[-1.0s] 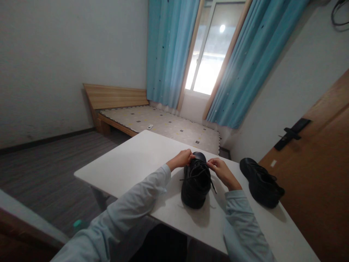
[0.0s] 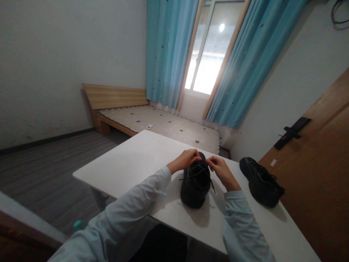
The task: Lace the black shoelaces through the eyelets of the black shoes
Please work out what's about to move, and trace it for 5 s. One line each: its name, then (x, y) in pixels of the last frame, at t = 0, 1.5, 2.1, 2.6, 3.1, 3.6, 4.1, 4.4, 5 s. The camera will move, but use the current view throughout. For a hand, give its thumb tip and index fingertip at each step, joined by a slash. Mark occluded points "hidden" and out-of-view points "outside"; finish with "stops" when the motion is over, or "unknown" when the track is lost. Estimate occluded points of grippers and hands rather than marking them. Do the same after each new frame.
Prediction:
left hand: (200, 159)/(198, 159) (193, 157)/(192, 159) (199, 155)/(198, 154) (205, 165)/(201, 164) (201, 160)/(197, 163) (200, 159)/(195, 161) (202, 162)/(198, 162) (199, 159)/(195, 160) (193, 161)/(188, 162)
right hand: (204, 159)/(207, 164) (207, 167)/(210, 164) (205, 161)/(207, 160) (201, 163)/(205, 165) (204, 162)/(208, 165) (208, 165)/(212, 169) (202, 160)/(207, 167) (205, 161)/(211, 167) (206, 167)/(214, 171)

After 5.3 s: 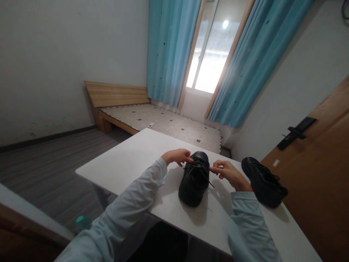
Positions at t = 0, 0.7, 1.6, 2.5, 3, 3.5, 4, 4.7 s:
black shoelace: (198, 165) (199, 166) (200, 168) (205, 160) (205, 160) (207, 158) (204, 156) (201, 162)
left hand: (193, 161)/(188, 161) (194, 162)/(188, 161) (199, 169)/(195, 165) (206, 164)/(203, 159) (204, 165)/(202, 161) (205, 161)/(204, 157) (202, 145)/(197, 147) (195, 138)/(190, 141)
right hand: (209, 168)/(217, 172) (209, 167)/(217, 172) (200, 175)/(202, 175) (205, 156)/(206, 160) (206, 155)/(207, 158) (210, 153)/(211, 157) (216, 155)/(216, 158) (230, 155)/(231, 161)

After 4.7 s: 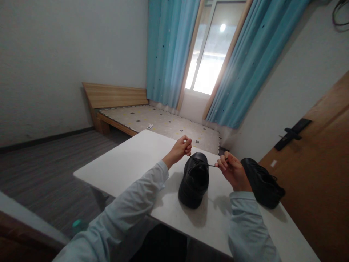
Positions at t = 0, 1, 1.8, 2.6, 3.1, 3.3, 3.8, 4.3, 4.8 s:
left hand: (193, 139)/(188, 143) (189, 143)/(183, 145) (197, 166)/(194, 164) (198, 165)/(196, 165) (192, 165)/(196, 162) (193, 158)/(196, 160) (197, 159)/(199, 158) (203, 160)/(203, 159) (203, 163)/(203, 161)
right hand: (228, 156)/(230, 162) (222, 162)/(226, 168) (204, 173)/(208, 173) (208, 169)/(200, 164) (211, 164)/(203, 159) (209, 163)/(203, 158) (206, 162)/(203, 158) (205, 163)/(202, 159) (205, 164)/(201, 161)

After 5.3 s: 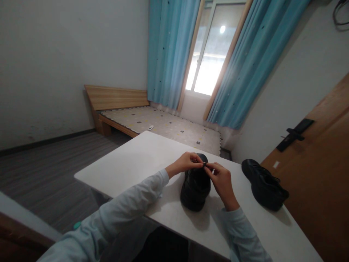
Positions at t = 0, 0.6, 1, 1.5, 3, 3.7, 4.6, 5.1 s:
left hand: (204, 166)/(202, 166) (204, 165)/(204, 164) (202, 164)/(203, 164) (197, 163)/(197, 165) (200, 163)/(192, 166) (198, 165)/(191, 169) (188, 160)/(188, 160) (186, 160)/(187, 160)
right hand: (205, 166)/(203, 166) (205, 165)/(206, 166) (206, 166)/(207, 168) (209, 168)/(210, 170) (210, 169)/(213, 176) (209, 171)/(214, 178) (209, 170)/(206, 168) (189, 186)/(191, 183)

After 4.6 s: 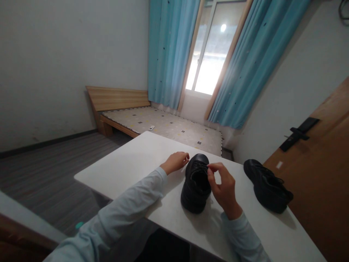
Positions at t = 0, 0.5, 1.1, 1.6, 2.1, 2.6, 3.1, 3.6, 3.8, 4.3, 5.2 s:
black shoe: (196, 185) (198, 183) (199, 183) (220, 173) (244, 177) (244, 177) (245, 178) (248, 177) stops
black shoelace: (202, 168) (202, 168) (204, 168) (222, 160) (245, 165) (245, 165) (246, 165) (249, 165) stops
left hand: (188, 160)/(189, 160) (187, 160)/(187, 160) (187, 161)/(187, 160) (186, 161)/(187, 160) (186, 161)/(187, 161) (185, 160)/(186, 161) (184, 160)/(186, 161) (193, 164)/(194, 164) (197, 171)/(196, 170) (197, 172)/(194, 172) (193, 168)/(191, 169)
right hand: (210, 171)/(207, 168) (190, 188)/(191, 184) (195, 191)/(190, 179) (222, 177)/(219, 168) (248, 178)/(250, 171) (247, 181)/(248, 174) (248, 180)/(249, 172) (216, 174)/(212, 170) (199, 179)/(195, 178) (205, 177)/(201, 174) (250, 174)/(252, 175)

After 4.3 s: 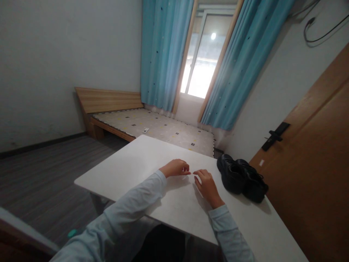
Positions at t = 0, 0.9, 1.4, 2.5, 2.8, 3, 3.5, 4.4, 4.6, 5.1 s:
black shoe: (231, 175) (232, 174) (229, 174) (190, 175) (189, 175) stops
black shoelace: (232, 164) (233, 165) (229, 164) (195, 165) (195, 165) (195, 165) (194, 164) (192, 163) (192, 163) (195, 163)
left hand: (189, 173)/(187, 173) (186, 169)/(184, 170) (185, 166)/(184, 167) (190, 159)/(191, 156) (192, 162)/(192, 158) (192, 162)/(192, 158) (192, 161)/(191, 158) (188, 156)/(190, 158) stops
right hand: (196, 177)/(193, 175) (233, 173)/(236, 173) (228, 169)/(228, 171) (187, 181)/(186, 181) (185, 183)/(185, 182) (187, 187)/(184, 184) (202, 156)/(200, 153) (196, 163)/(196, 165) (197, 162)/(197, 164) (207, 157)/(206, 161)

